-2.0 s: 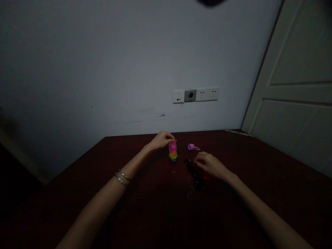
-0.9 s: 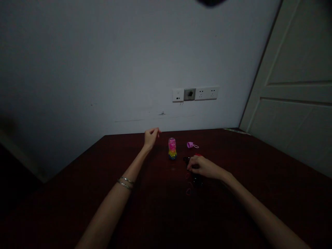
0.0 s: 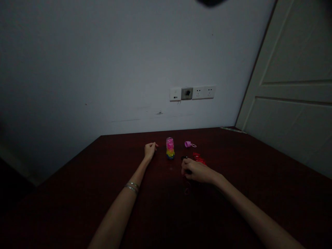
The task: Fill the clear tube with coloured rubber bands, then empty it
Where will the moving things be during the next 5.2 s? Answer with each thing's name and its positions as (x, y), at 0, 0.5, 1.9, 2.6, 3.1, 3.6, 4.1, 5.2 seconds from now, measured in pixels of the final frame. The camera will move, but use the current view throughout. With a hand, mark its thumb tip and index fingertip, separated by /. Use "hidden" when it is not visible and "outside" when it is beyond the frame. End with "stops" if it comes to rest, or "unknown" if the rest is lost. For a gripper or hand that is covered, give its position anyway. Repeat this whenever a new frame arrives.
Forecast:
pink rubber band: (183, 175) (181, 169) (177, 140) hidden hidden hidden hidden hidden
pink rubber band: (187, 192) (187, 192) (187, 192) (187, 192) (186, 192) (179, 165) (169, 136) hidden
left hand: (155, 143)/(158, 147) (156, 143)/(158, 148) (155, 143)/(158, 147) (166, 174)/(162, 174) (186, 195)/(184, 192) (176, 166)/(177, 166) (168, 138)/(169, 139) (158, 141)/(160, 142)
right hand: (188, 176)/(184, 176) (183, 167)/(181, 168) (180, 140)/(177, 141) (198, 159)/(194, 160) (198, 163)/(194, 164) (197, 164)/(193, 164) (197, 165)/(193, 166) (191, 182)/(189, 181)

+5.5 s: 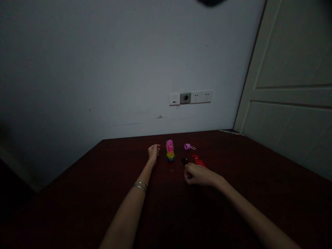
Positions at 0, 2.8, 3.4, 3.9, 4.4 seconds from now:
left hand: (158, 145)/(160, 146) (174, 151)/(175, 146) stops
right hand: (189, 180)/(188, 180) (168, 142)/(169, 141) (160, 145)/(164, 145) (157, 148)/(161, 147) (161, 146)/(163, 145)

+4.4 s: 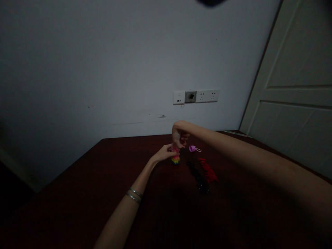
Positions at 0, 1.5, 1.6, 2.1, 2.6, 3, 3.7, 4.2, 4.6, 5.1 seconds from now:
clear plastic tube: (175, 154) (175, 154) (175, 154) (175, 153) (175, 153) (175, 153) (182, 149) stops
left hand: (179, 154)/(180, 149) (179, 154)/(180, 148) (179, 154)/(180, 148) (177, 155)/(178, 144) (177, 158)/(178, 152) (177, 158)/(178, 154) (185, 153)/(184, 148) (183, 153)/(178, 140) (188, 155)/(189, 155) (194, 171)/(196, 169)
right hand: (166, 148)/(168, 147) (164, 147)/(166, 146) (166, 148)/(168, 147) (185, 138)/(176, 139) (203, 153)/(197, 152) (204, 166)/(197, 165) (203, 161)/(198, 160) (206, 159)/(201, 157) (208, 156)/(203, 155) (209, 156)/(204, 155)

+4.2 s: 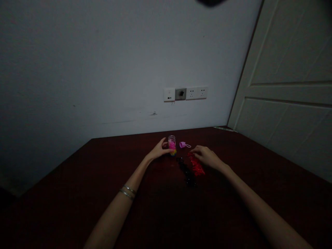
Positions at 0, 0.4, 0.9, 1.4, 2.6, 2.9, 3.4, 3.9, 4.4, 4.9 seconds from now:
bunch of black rubber bands: (181, 160) (181, 160) (183, 164) (182, 163) (179, 151) (170, 139) (172, 131) (173, 133) stops
left hand: (172, 149)/(168, 137) (177, 152)/(177, 151) (182, 166)/(185, 165) (181, 165)/(186, 166) (177, 154)/(179, 152) (168, 142)/(170, 139) (172, 133)/(172, 130) (172, 135)/(172, 133) stops
right hand: (194, 154)/(190, 153) (196, 152)/(192, 151) (197, 152)/(193, 150) (196, 153)/(192, 151) (184, 151)/(181, 142) (173, 151)/(171, 139) (174, 149)/(172, 136) (176, 143)/(173, 132) (178, 137)/(173, 133) (177, 136)/(172, 134)

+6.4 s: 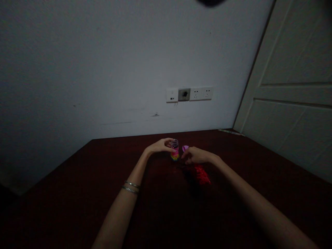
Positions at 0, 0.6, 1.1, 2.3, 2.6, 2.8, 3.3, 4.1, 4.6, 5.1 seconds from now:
left hand: (174, 152)/(177, 142) (163, 151)/(167, 146) (169, 157)/(174, 148) (175, 156)/(178, 152) (175, 156)/(178, 152) (175, 155)/(178, 152) (175, 155)/(178, 152) (176, 156)/(178, 153) (165, 143)/(161, 138) (194, 180)/(196, 178)
right hand: (188, 163)/(182, 161) (182, 171)/(181, 167) (185, 170)/(182, 171) (182, 141)/(180, 141) (180, 141)/(179, 142) (180, 140)/(178, 142) (173, 142)/(173, 141) (180, 138)/(180, 139) (195, 149)/(195, 151) (203, 159)/(202, 160)

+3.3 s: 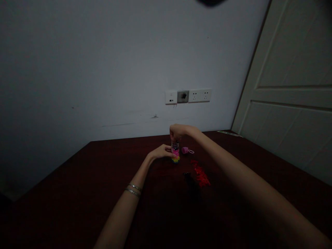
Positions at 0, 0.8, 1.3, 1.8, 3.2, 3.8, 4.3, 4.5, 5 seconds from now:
bunch of black rubber bands: (188, 178) (188, 178) (188, 178) (192, 181) (191, 184) (191, 180) (189, 176) (189, 176) (179, 146)
left hand: (175, 157)/(178, 154) (176, 158)/(178, 155) (165, 145)/(161, 140) (194, 182)/(196, 180) (190, 187)/(195, 186) (188, 182)/(194, 183) (187, 177)/(191, 175) (187, 177)/(191, 175) (178, 148)/(179, 145)
right hand: (173, 144)/(174, 143) (180, 140)/(180, 140) (195, 151)/(194, 152) (203, 160)/(201, 161) (202, 161)/(201, 161) (203, 161)/(201, 162) (201, 161)/(201, 162) stops

